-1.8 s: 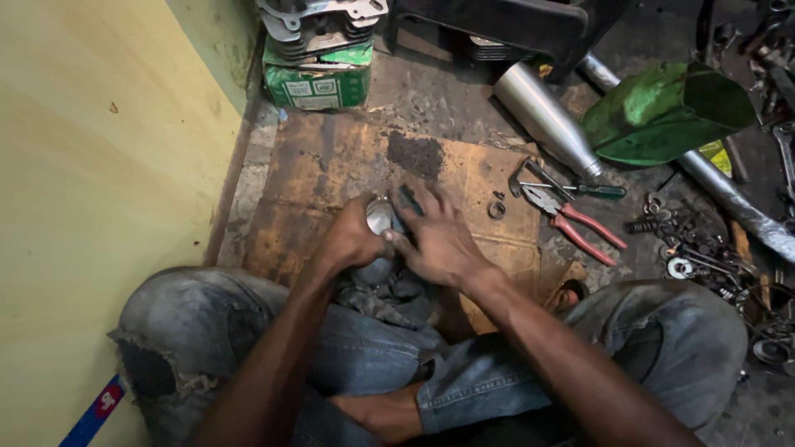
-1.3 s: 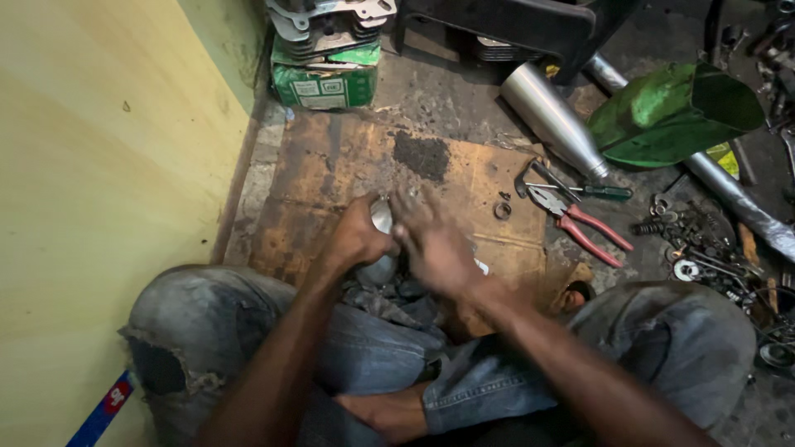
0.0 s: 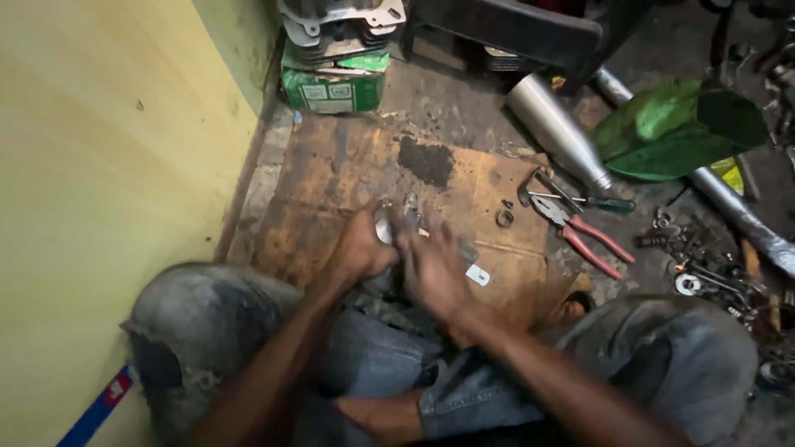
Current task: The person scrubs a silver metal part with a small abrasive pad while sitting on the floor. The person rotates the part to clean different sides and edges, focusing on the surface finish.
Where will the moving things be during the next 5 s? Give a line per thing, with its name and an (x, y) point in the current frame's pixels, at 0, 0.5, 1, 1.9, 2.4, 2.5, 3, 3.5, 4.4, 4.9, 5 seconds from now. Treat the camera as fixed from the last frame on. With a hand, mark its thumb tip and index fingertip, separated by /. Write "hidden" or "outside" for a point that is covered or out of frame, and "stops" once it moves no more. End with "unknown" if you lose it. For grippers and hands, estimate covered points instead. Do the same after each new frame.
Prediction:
silver metal part: (385, 232) (385, 238) (393, 241) (408, 237) (406, 242) (407, 234) (413, 239) (420, 240) (412, 237) (410, 229) (411, 239)
left hand: (405, 244)/(386, 200) (407, 252)/(392, 211) (403, 262)/(393, 219) (408, 267)/(401, 230) (427, 269)/(418, 216) (417, 263)/(423, 211) (417, 272)/(421, 198) (418, 273)/(427, 205) (404, 253)/(429, 215) (404, 247)/(422, 205) (406, 251)/(421, 202)
right hand: (401, 241)/(394, 210) (406, 243)/(395, 229) (419, 241)/(411, 211) (431, 242)/(411, 220) (428, 249)/(424, 245) (428, 264)/(409, 243) (441, 253)/(425, 232) (456, 249)/(435, 225) (447, 235)/(421, 220) (437, 245)/(410, 231) (451, 221)/(424, 206)

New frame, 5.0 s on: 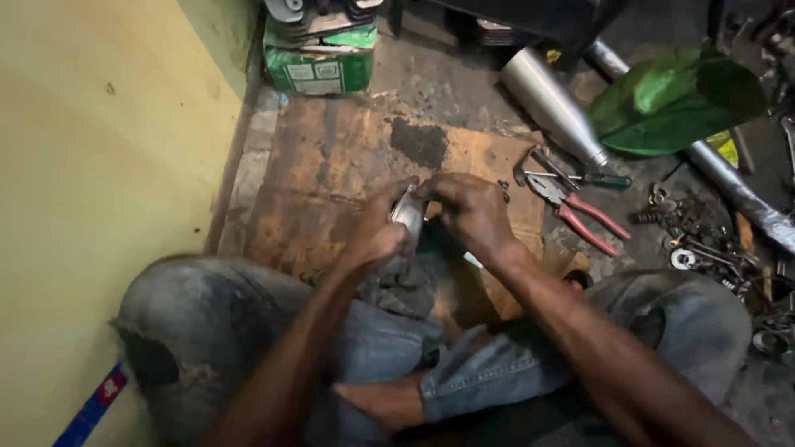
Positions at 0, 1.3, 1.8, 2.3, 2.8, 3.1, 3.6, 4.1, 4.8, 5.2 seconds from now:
silver metal part: (406, 221) (412, 216) (417, 220) (428, 220) (418, 217) (419, 213) (422, 211) (431, 213) stops
small blue-grey abrasive pad: hidden (444, 173) (441, 174) (440, 177) (438, 181) (437, 195) (434, 196) (454, 167) (458, 162) (469, 156)
left hand: (401, 233)/(415, 182) (406, 233)/(425, 185) (418, 242)/(429, 198) (420, 244)/(441, 191) (420, 239)/(430, 205) (419, 236)/(439, 198) (422, 233)/(434, 196) (423, 239)/(437, 192) (428, 234)/(445, 199) (431, 235)/(448, 186)
right hand: (447, 201)/(420, 186) (439, 173)/(443, 161) (436, 172)/(438, 165) (454, 141)/(454, 131) (422, 189)/(438, 162) (438, 174)/(447, 173) (432, 180)/(436, 171) (452, 153)/(448, 146) (444, 152)/(448, 152) (457, 151)/(466, 155)

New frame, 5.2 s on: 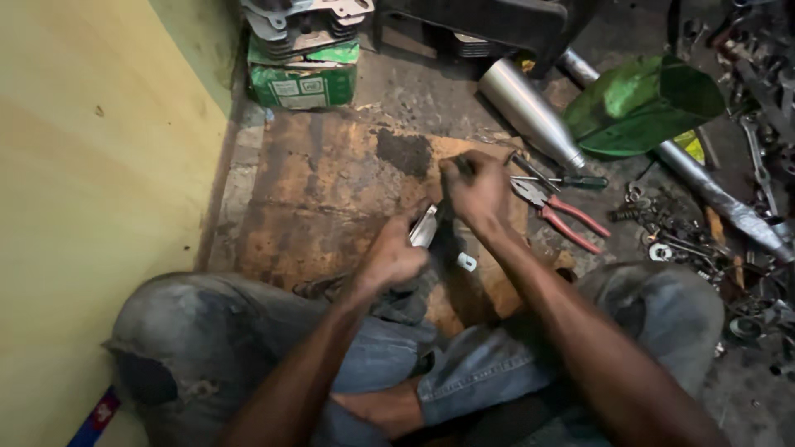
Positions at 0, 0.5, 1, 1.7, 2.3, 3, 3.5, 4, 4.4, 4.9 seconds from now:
silver metal part: (424, 228) (417, 230) (421, 223) (416, 225) (422, 234) (427, 233) (428, 232) (404, 228) (414, 220) (403, 221)
small blue-grey abrasive pad: (457, 170) (437, 201) (461, 185) (458, 187) (439, 185) (449, 202) (451, 169) (419, 201) (434, 206) (428, 199)
left hand: (422, 247)/(438, 199) (419, 251)/(426, 225) (414, 254)/(426, 201) (416, 247)/(426, 196) (429, 247)/(436, 223) (423, 247)/(430, 232) (420, 248)/(435, 229) (406, 252)/(408, 202) (418, 238)/(418, 197) (412, 246)/(383, 173)
right hand: (446, 165)/(454, 169) (426, 187)/(428, 180) (458, 164)/(461, 167) (446, 185)/(459, 191) (428, 186)/(451, 187) (433, 193)/(450, 196) (441, 164)/(453, 159) (425, 190)/(439, 187) (433, 200)/(436, 183) (427, 191)/(436, 173)

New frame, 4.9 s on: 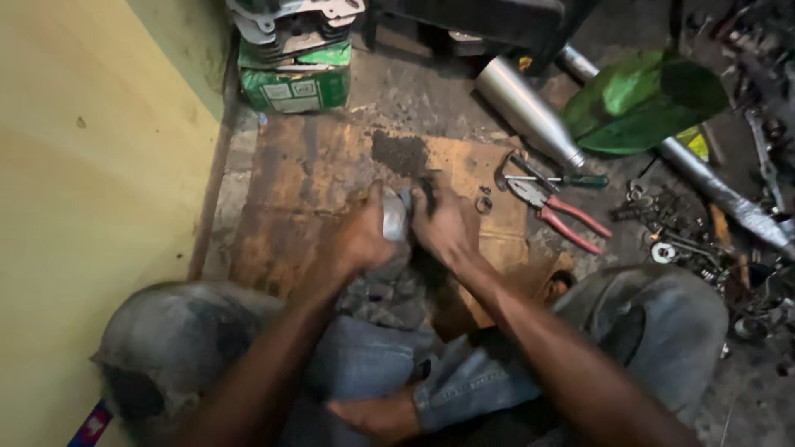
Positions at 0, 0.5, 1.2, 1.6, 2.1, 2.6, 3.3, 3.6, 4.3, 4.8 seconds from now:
silver metal part: (394, 221) (407, 219) (402, 221) (413, 227) (405, 221) (398, 221) (387, 230) (382, 231) (383, 234) (386, 224)
small blue-grey abrasive pad: (417, 199) (426, 215) hidden hidden hidden hidden (408, 212) (405, 213) (397, 215) (397, 202)
left hand: (403, 246)/(373, 174) (410, 254)/(391, 186) (404, 242)/(397, 187) (415, 251)/(415, 191) (405, 247)/(406, 197) (403, 234)/(393, 169) (394, 241)/(379, 183) (388, 238)/(376, 185) (389, 245)/(375, 190) (397, 239)/(386, 195)
right hand: (416, 190)/(426, 172) (420, 201)/(437, 198) (415, 190)/(438, 203) (427, 177)/(446, 188) (423, 179)/(440, 183) (418, 198)/(436, 208) (409, 202)/(414, 189) (405, 209)/(412, 190) (401, 201)/(395, 189) (402, 189)/(400, 181)

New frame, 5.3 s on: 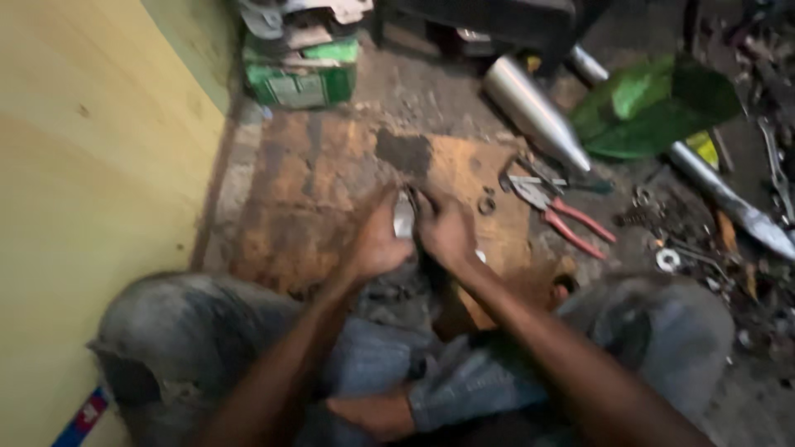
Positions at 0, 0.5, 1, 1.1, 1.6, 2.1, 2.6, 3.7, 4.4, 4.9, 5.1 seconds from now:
silver metal part: (404, 220) (392, 229) (387, 228) (389, 230) (390, 229) (388, 230) (392, 229) stops
small blue-grey abrasive pad: (416, 205) (411, 209) (406, 226) (403, 212) (408, 227) (410, 239) (407, 217) (407, 215) (405, 243) (407, 227) (409, 213)
left hand: (405, 236)/(396, 180) (397, 237)/(391, 186) (393, 229)/(386, 181) (394, 239)/(395, 196) (393, 230)/(384, 183) (394, 228)/(386, 187) (400, 244)/(386, 200) (395, 229)/(389, 185) (395, 225)/(394, 195) stops
right hand: (420, 193)/(413, 181) (432, 202)/(419, 186) (415, 217)/(405, 195) (414, 207)/(403, 188) (420, 220)/(412, 202) (417, 227)/(407, 205) (419, 217)/(410, 199) (417, 225)/(405, 196) (416, 231)/(403, 199) (413, 225)/(404, 200) (417, 215)/(414, 206)

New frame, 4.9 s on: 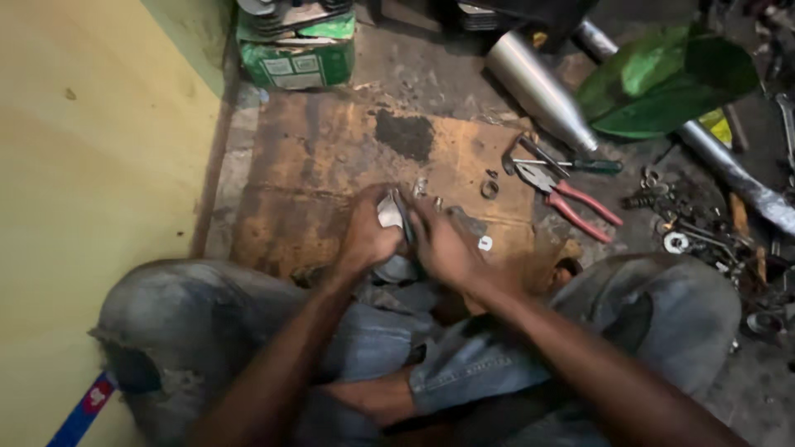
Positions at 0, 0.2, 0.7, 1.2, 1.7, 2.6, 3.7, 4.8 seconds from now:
silver metal part: (390, 228) (395, 227) (401, 221) (395, 224) (407, 231) (415, 254) (385, 204) (386, 193)
small blue-grey abrasive pad: (406, 221) (409, 207) (418, 235) (413, 228) (456, 202) (427, 184) (425, 220) (422, 192)
left hand: (398, 225)/(396, 190) (400, 228)/(396, 192) (411, 221)/(396, 188) (408, 225)/(393, 187) (405, 236)/(408, 184) (429, 273)/(443, 216) (426, 218)/(366, 141) (399, 182)/(359, 134)
right hand: (413, 219)/(404, 194) (416, 209)/(413, 200) (419, 222)/(409, 202) (423, 219)/(412, 200) (461, 210)/(449, 197) (439, 183)/(429, 182) (431, 209)/(420, 197) (411, 184)/(422, 185)

